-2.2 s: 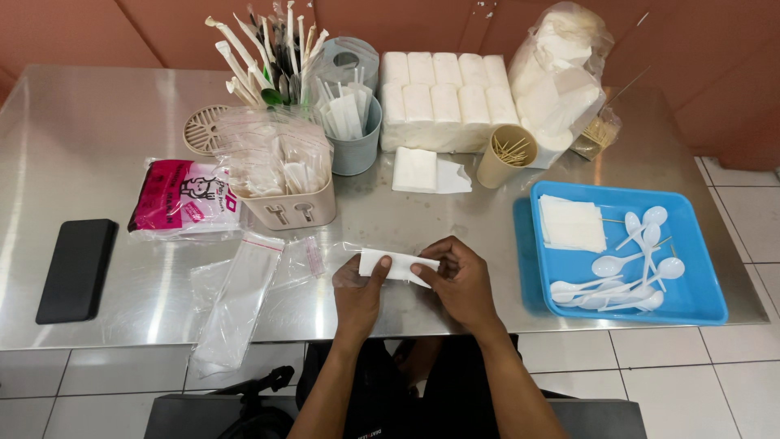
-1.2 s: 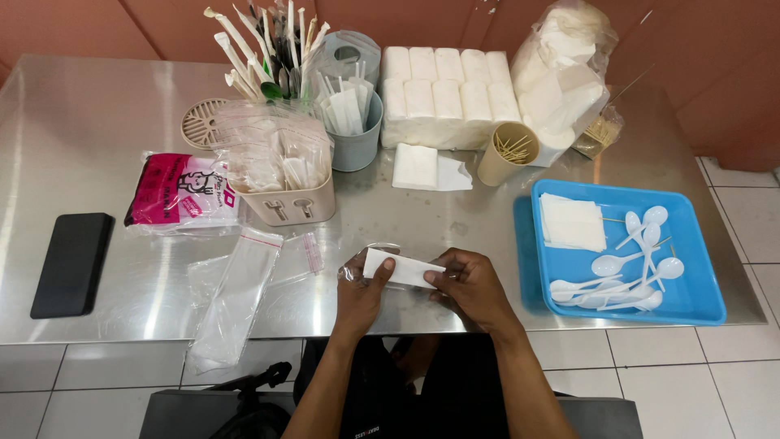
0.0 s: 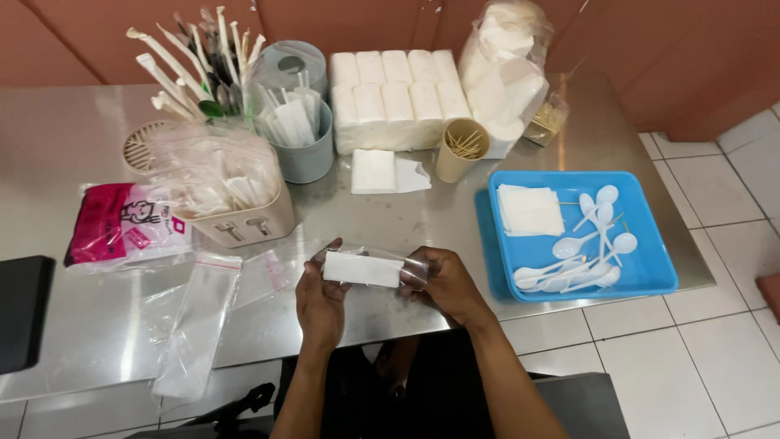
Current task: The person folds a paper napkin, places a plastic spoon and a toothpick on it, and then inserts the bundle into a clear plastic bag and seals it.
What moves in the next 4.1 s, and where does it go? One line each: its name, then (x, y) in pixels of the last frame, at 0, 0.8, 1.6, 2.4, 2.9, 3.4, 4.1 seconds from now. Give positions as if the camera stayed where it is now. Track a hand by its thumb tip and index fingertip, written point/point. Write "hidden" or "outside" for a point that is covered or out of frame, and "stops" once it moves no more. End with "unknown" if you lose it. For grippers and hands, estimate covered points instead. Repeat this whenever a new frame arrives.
folded white paper napkin: (362, 270) (351, 260) (344, 258) (344, 262) (347, 262) (345, 261) (337, 263)
clear plastic bag: (375, 268) (364, 259) (358, 254) (357, 258) (363, 257) (361, 255) (352, 259)
white plastic spoon: (603, 228) (603, 228) (605, 227) (498, 248) (424, 271) (391, 267) (364, 267)
left hand: (305, 261)/(338, 239) (348, 259)/(372, 276) (333, 258)/(350, 269) (333, 262)/(350, 274) (334, 264)/(354, 270) (338, 263)/(363, 270) (348, 271)/(364, 267)
right hand: (396, 274)/(403, 274) (418, 257)/(420, 255) (599, 248)/(610, 256) (520, 280)/(526, 267) (458, 290)/(459, 281) (415, 277)/(418, 269) (409, 263)/(399, 260)

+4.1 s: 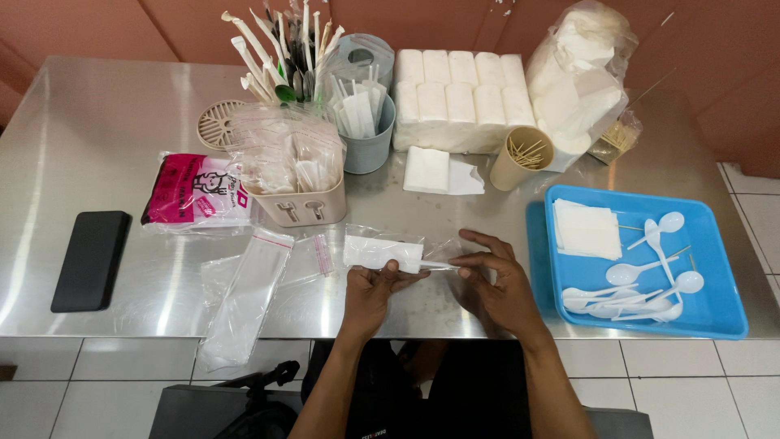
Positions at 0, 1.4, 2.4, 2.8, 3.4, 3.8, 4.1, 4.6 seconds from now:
white plastic spoon: (412, 261) (393, 256) (392, 258) (394, 259) (398, 255) (405, 256) (396, 256) (398, 255)
left hand: (393, 263)/(408, 262) (385, 252)/(402, 259) (384, 255)/(391, 249) (384, 253)/(393, 264) (395, 260)/(393, 286) (393, 261)/(369, 296) stops
right hand: (459, 263)/(448, 259) (437, 277)/(438, 261) (439, 264)/(442, 258) (434, 270)/(434, 258) (441, 263)/(435, 257) (457, 271)/(457, 265) (510, 265)/(511, 263) (638, 230)/(634, 212)

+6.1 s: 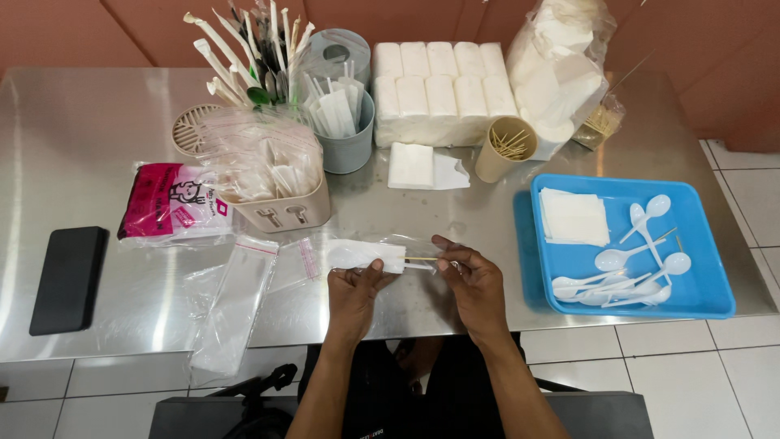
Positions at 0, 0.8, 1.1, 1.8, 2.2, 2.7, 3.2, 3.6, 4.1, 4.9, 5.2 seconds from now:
folded white paper napkin: (367, 255) (358, 258) (357, 259) (361, 260) (393, 254) (420, 303) (419, 305) (419, 307) (417, 309) stops
clear plastic bag: (385, 254) (380, 256) (379, 257) (385, 258) (409, 247) (420, 286) (419, 291) (419, 295) (417, 296) stops
white plastic spoon: (381, 261) (374, 264) (373, 264) (377, 263) (405, 255) (424, 286) (424, 289) (424, 294) (421, 295) stops
wooden toothpick: (422, 259) (404, 264) (396, 264) (371, 261) (405, 252) (418, 293) stops
left hand: (382, 259)/(375, 285) (389, 263)/(373, 288) (387, 263)/(370, 286) (394, 264)/(376, 284) (352, 255)/(369, 237) (420, 247)/(420, 225) (411, 238)/(421, 232) (408, 245)/(422, 243) (424, 246)/(425, 250) (416, 235)/(422, 242) (417, 237)/(425, 239)
right hand: (437, 260)/(434, 256) (439, 267)/(420, 262) (435, 269)/(413, 266) (425, 269)/(448, 249) (454, 243)/(453, 242) (435, 243)/(431, 234) (439, 245)/(436, 233) (433, 243)/(430, 251) stops

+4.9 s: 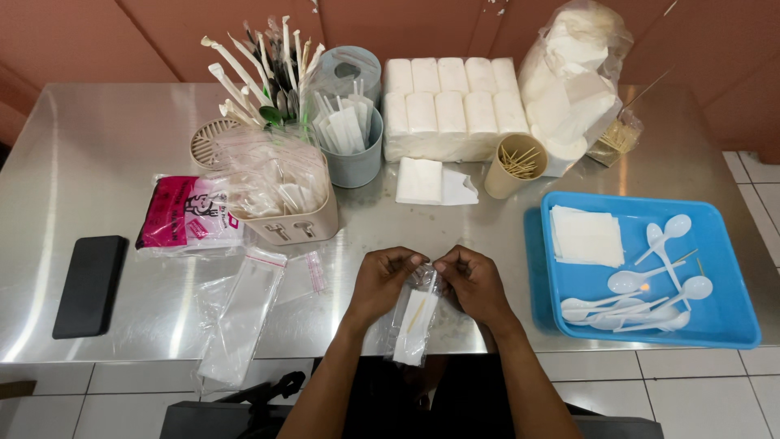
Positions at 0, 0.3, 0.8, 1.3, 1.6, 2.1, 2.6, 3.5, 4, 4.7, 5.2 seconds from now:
folded white paper napkin: (416, 327) (418, 328) (416, 336) (381, 162) (354, 118) (342, 123) (346, 126) hidden hidden hidden hidden
clear plastic bag: (416, 315) (418, 316) (417, 321) (378, 147) (353, 103) (341, 115) (346, 120) hidden hidden hidden hidden
white plastic spoon: (419, 315) (422, 316) (419, 322) (379, 150) (354, 106) hidden hidden hidden hidden hidden hidden
wooden toothpick: (416, 316) (419, 316) (417, 325) (378, 150) hidden hidden hidden hidden hidden hidden hidden
left hand: (422, 254)/(429, 260) (423, 256)/(432, 258) (431, 286)/(438, 263) (368, 111)/(373, 91) (327, 52)/(340, 57) (297, 93)/(321, 97) (327, 112)/(325, 102) (390, 276)/(390, 267) (395, 279)/(395, 271) (407, 296)/(409, 291) (410, 295)/(413, 293)
right hand: (438, 263)/(437, 270) (438, 265)/(438, 272) (434, 271)/(432, 275) (452, 253)/(443, 238) (455, 253)/(446, 238) (458, 250)/(446, 234) (457, 247)/(446, 235) (468, 253)/(461, 249) (479, 303)/(483, 306) (633, 275)/(630, 261) (611, 273)/(617, 253)

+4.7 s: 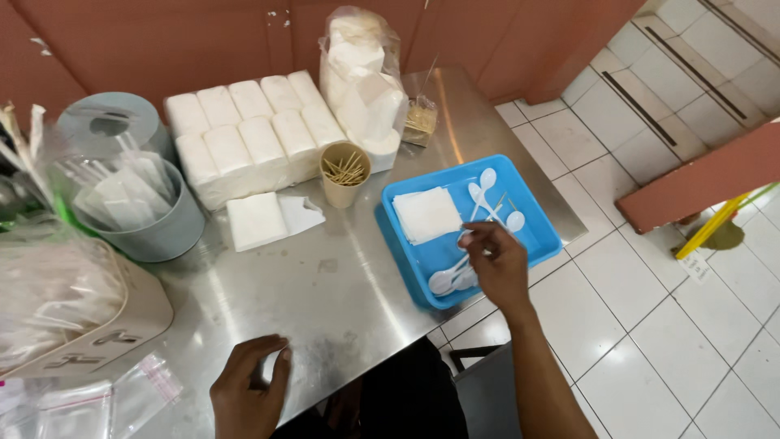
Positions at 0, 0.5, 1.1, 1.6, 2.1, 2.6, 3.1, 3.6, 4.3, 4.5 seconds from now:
white paper napkin: (428, 213) (428, 213) (425, 212) (357, 277) (296, 326) (288, 305) (289, 308) (299, 315) (301, 321) (302, 324)
left hand: (285, 352)/(286, 345) (289, 348)/(292, 344) (285, 349)/(288, 344) (284, 355)/(286, 327) (276, 313)/(278, 315) (259, 325)/(234, 306) (265, 334)/(260, 315) (261, 333)/(263, 325) (268, 331)/(262, 319) (273, 330)/(275, 322)
right hand: (471, 238)/(465, 228) (458, 241)/(455, 222) (424, 232)/(418, 224) (393, 260)/(402, 272) (344, 285)/(316, 295) (319, 300)/(325, 270) (318, 310)/(313, 295) (328, 303)/(321, 297) (323, 310)/(324, 289) (323, 312)/(323, 292)

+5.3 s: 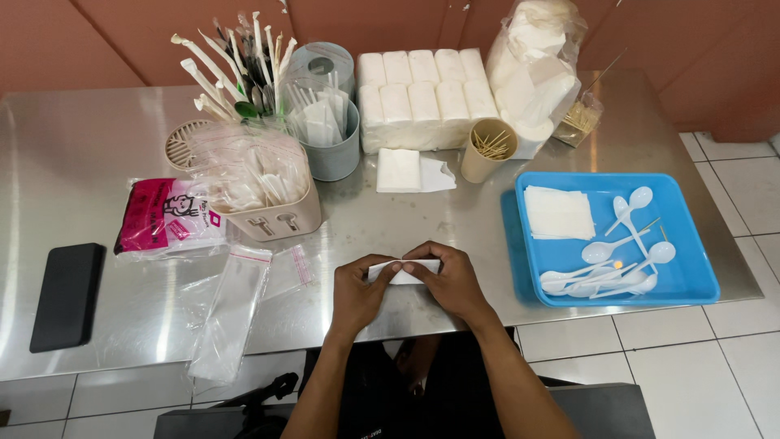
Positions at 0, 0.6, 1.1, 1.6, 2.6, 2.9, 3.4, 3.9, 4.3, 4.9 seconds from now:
white paper napkin: (403, 272) (403, 272) (400, 272) (397, 273) (401, 269) (402, 271) (405, 256) (408, 245) stops
clear plastic bag with pink strip: (275, 273) (275, 273) (275, 273) (275, 273) (275, 273) (275, 273) (275, 273) (252, 278) stops
left hand: (399, 263)/(403, 263) (399, 262)/(401, 262) (392, 262)/(394, 262) (392, 262)/(394, 262) (378, 254)/(385, 250) (388, 261)/(391, 260) (378, 255)/(377, 252) (301, 288)/(295, 269) (286, 276)/(287, 274) (211, 256)/(203, 259)
right hand: (403, 264)/(403, 257) (409, 262)/(406, 264) (426, 261)/(422, 260) (423, 262)/(420, 260) (424, 262)/(422, 259) (411, 267)/(414, 246) (423, 248)/(424, 241) (427, 247)/(429, 241) stops

